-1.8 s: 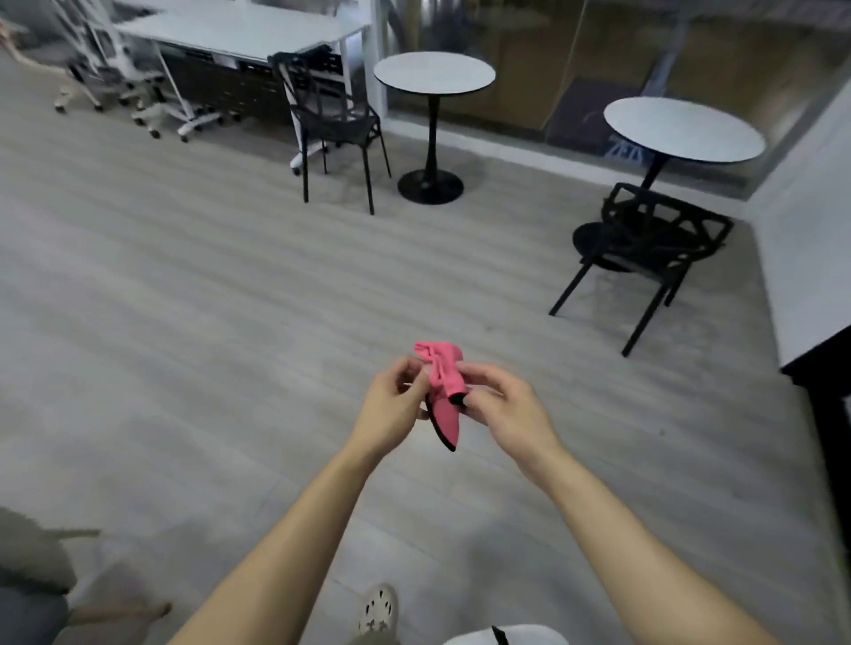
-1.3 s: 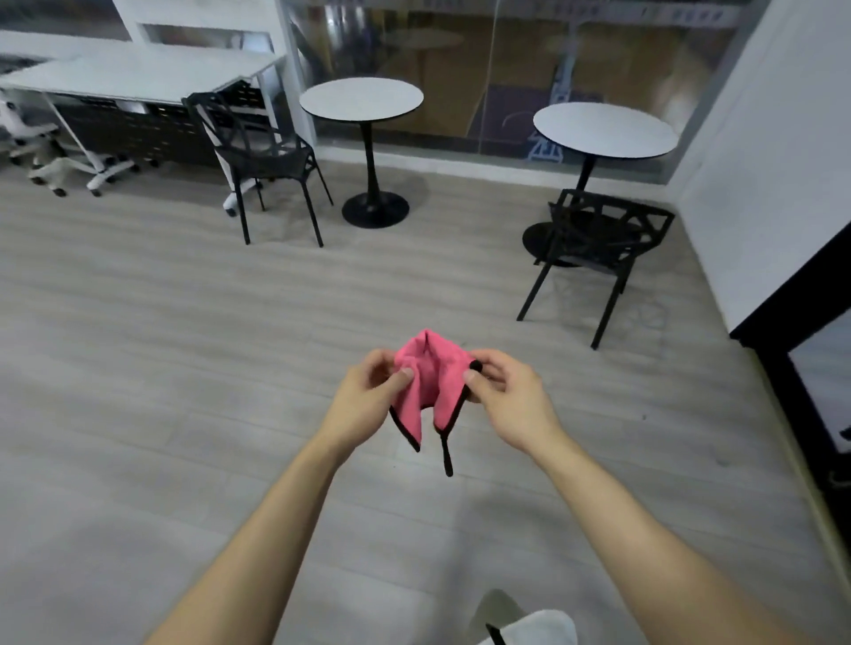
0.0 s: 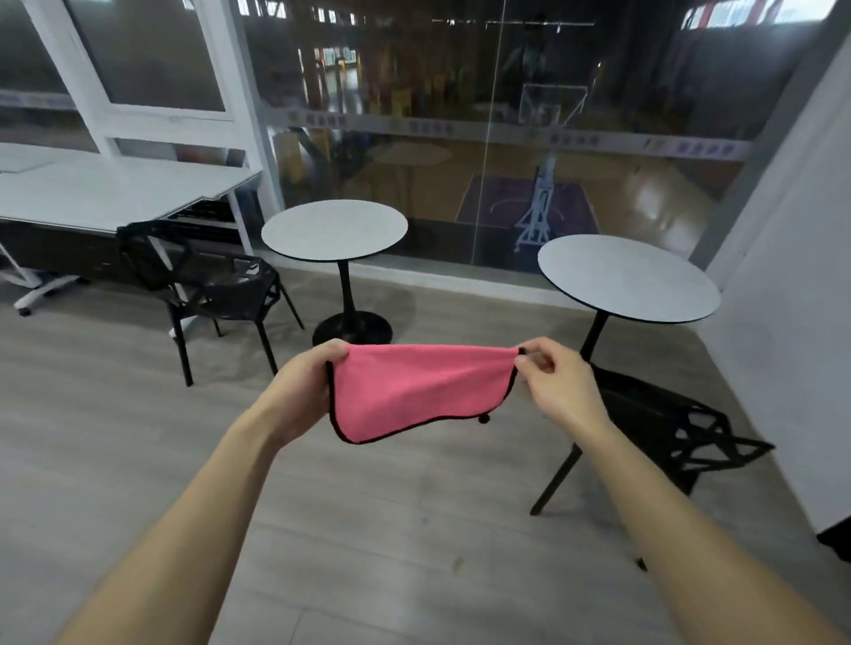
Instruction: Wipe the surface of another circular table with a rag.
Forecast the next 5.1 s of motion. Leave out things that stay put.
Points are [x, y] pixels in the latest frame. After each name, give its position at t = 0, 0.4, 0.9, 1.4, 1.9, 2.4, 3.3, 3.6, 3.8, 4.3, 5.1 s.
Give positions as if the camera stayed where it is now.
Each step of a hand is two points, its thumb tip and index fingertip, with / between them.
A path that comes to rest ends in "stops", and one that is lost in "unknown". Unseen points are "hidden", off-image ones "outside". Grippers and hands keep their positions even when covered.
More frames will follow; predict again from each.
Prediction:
pink rag with black trim: [419, 386] [431, 339] [423, 234] [430, 214] [440, 189] [431, 178] [376, 187] [363, 185] [377, 212] [375, 216] [393, 228]
left hand: [351, 352]/[357, 364] [432, 312]/[427, 316] [423, 225]/[423, 226] [430, 206]/[432, 202] [439, 183]/[439, 180] [423, 171]/[423, 172] [371, 193]/[368, 194] [396, 220]/[392, 226] [404, 226]/[395, 233] [404, 231]/[395, 234] [398, 244]/[398, 248]
right hand: [521, 360]/[511, 357] [465, 309]/[458, 295] [446, 223]/[446, 211] [445, 225]/[445, 228] [451, 186]/[458, 191] [441, 177]/[441, 178] [374, 182]/[370, 186] [364, 183]/[365, 187] [391, 210]/[377, 217] [380, 219]/[366, 218] [401, 227]/[387, 232]

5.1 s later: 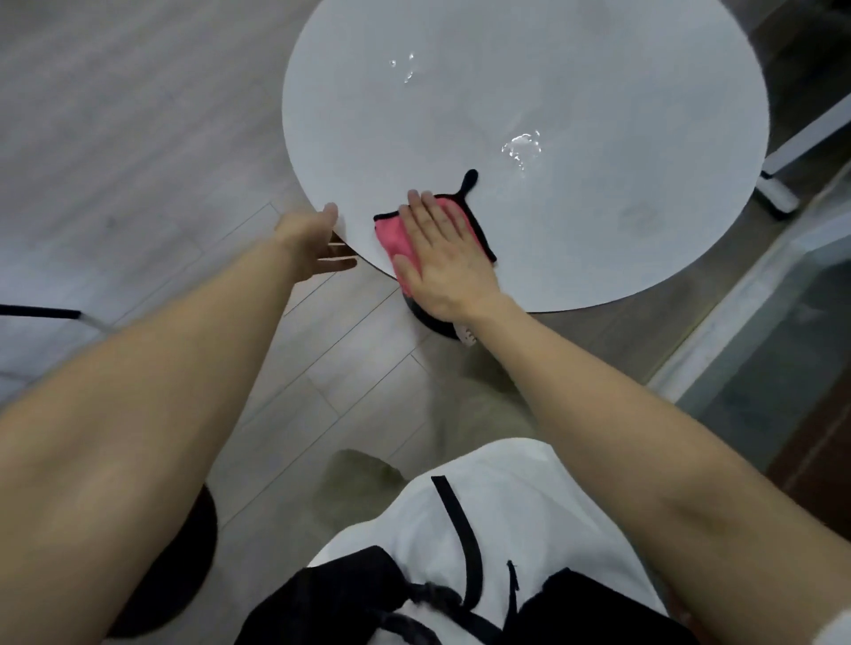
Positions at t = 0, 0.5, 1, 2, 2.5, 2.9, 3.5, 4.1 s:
pink rag with black trim: [428, 239] [395, 217] [437, 227] [695, 199] [634, 185] [681, 169] [634, 178] [727, 120]
left hand: [334, 213]/[343, 226] [342, 227]/[347, 238] [343, 226]/[362, 242] [498, 285]/[505, 210] [499, 291]/[501, 210] [504, 285]/[520, 183] [561, 271]/[570, 168] [567, 260]/[576, 156]
right hand: [398, 254]/[410, 208] [362, 228]/[366, 183] [407, 232]/[415, 189] [658, 185]/[690, 153] [592, 190]/[599, 152] [630, 167]/[662, 125] [611, 194]/[598, 152] [691, 115]/[707, 80]

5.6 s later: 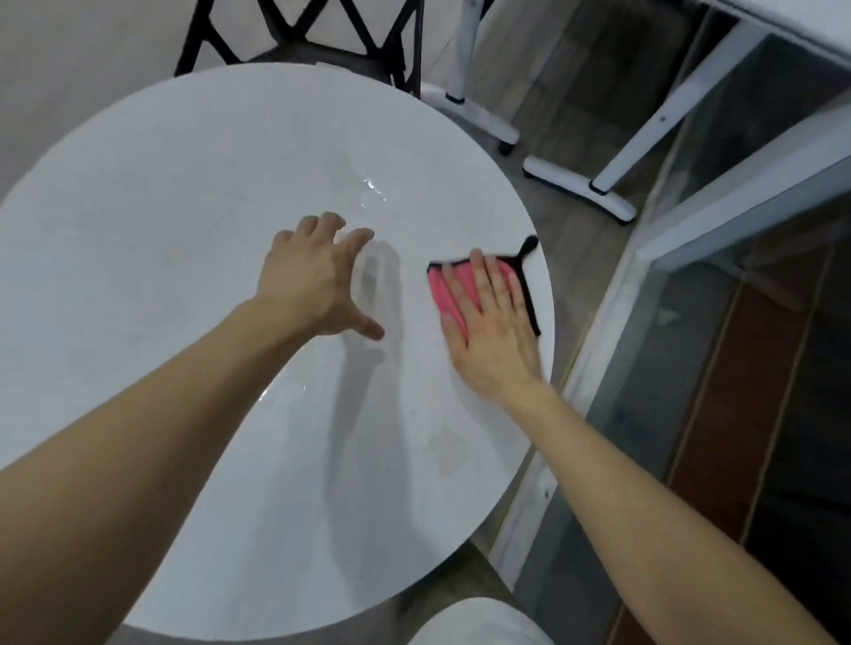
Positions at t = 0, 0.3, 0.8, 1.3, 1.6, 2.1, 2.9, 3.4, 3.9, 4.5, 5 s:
pink rag with black trim: [480, 298] [454, 172] [426, 132] [430, 136] [472, 194] [435, 138] [433, 191] [379, 112] [322, 101] [313, 118] [123, 129]
left hand: [394, 338]/[372, 227] [404, 199]/[354, 117] [372, 146]/[351, 87] [370, 148]/[351, 89] [372, 150]/[353, 90] [369, 151]/[350, 88] [242, 106]/[219, 81] [252, 101]/[229, 76] [249, 99]/[229, 75] [123, 91]/[99, 81] [62, 205]/[54, 167]
right hand: [449, 307]/[455, 257] [427, 184]/[430, 139] [399, 139]/[400, 102] [404, 145]/[407, 107] [448, 210]/[451, 166] [411, 150]/[414, 110] [409, 210]/[405, 166] [358, 127]/[350, 85] [302, 116]/[292, 77] [291, 136]/[282, 94] [107, 156]/[80, 122]

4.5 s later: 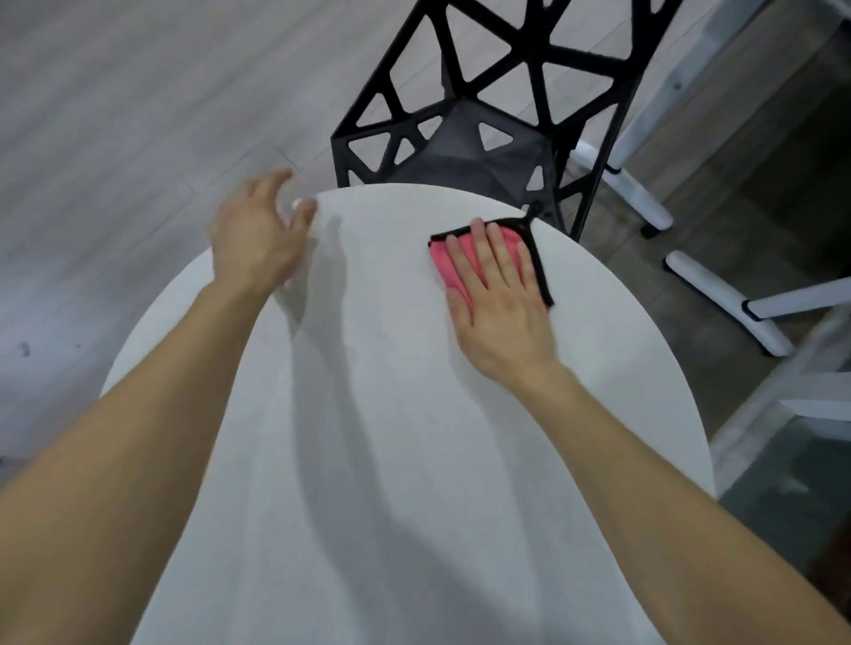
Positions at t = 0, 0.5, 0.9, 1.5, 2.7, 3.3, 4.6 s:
pink rag with black trim: [487, 266] [292, 233] [264, 239] [224, 271] [160, 357] [149, 429] [120, 517]
left hand: [303, 197]/[283, 174] [217, 287]/[219, 241] [225, 280]/[218, 232] [160, 401]/[147, 350] [132, 586]/[104, 543] [132, 576]/[101, 538] outside/[121, 602]
right hand: [457, 281]/[460, 232] [271, 262]/[256, 218] [238, 269]/[229, 219] [207, 304]/[193, 257] [151, 402]/[116, 362] [160, 459]/[108, 440] [98, 556]/[61, 509]

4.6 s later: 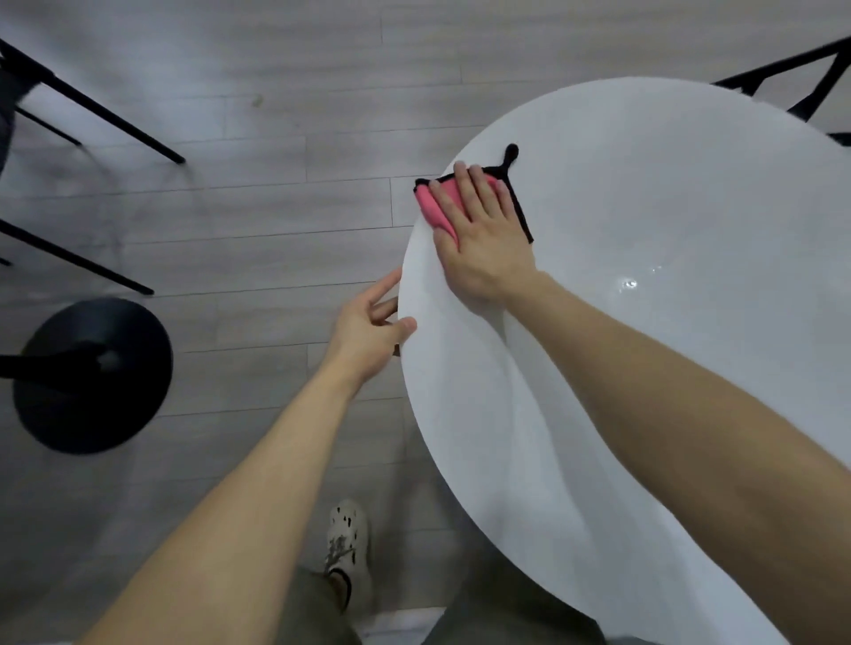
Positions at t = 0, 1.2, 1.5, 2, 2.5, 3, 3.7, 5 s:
pink rag with black trim: [471, 209] [664, 571] [526, 408] [657, 473] [770, 531] [756, 517] [788, 488] [630, 195]
left hand: [408, 327]/[400, 273] [412, 349]/[406, 282] [467, 452]/[468, 306] [482, 462]/[487, 318] [483, 455]/[487, 314] [482, 455]/[488, 310] [485, 449]/[491, 306] [476, 333]/[445, 194]
right hand: [441, 222]/[437, 173] [627, 540]/[680, 509] [484, 409]/[514, 360] [621, 451]/[669, 419] [732, 495]/[787, 480] [725, 487]/[783, 469] [758, 454]/[817, 450] [603, 206]/[597, 161]

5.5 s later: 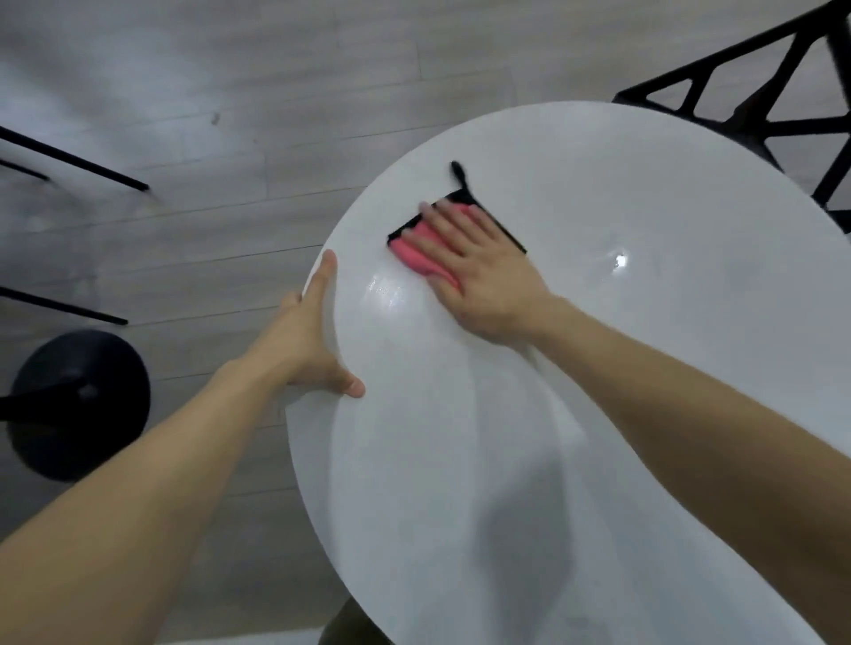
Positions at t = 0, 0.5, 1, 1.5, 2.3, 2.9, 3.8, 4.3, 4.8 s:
pink rag with black trim: [451, 242] [487, 212] [610, 169] [557, 273] [721, 227] [562, 279] [360, 394] [461, 198] [384, 439]
left hand: [364, 398]/[326, 249] [360, 393]/[325, 244] [365, 395]/[331, 240] [512, 323]/[489, 180] [509, 328]/[494, 179] [503, 323]/[483, 196] [281, 358]/[307, 350] [294, 355]/[317, 366] [294, 372]/[300, 368]
right hand: [433, 267]/[410, 225] [470, 235]/[450, 195] [571, 176]/[582, 127] [527, 304]/[511, 254] [682, 227]/[705, 179] [536, 300]/[534, 248] [340, 433]/[318, 385] [422, 216]/[429, 168] [354, 463]/[355, 410]

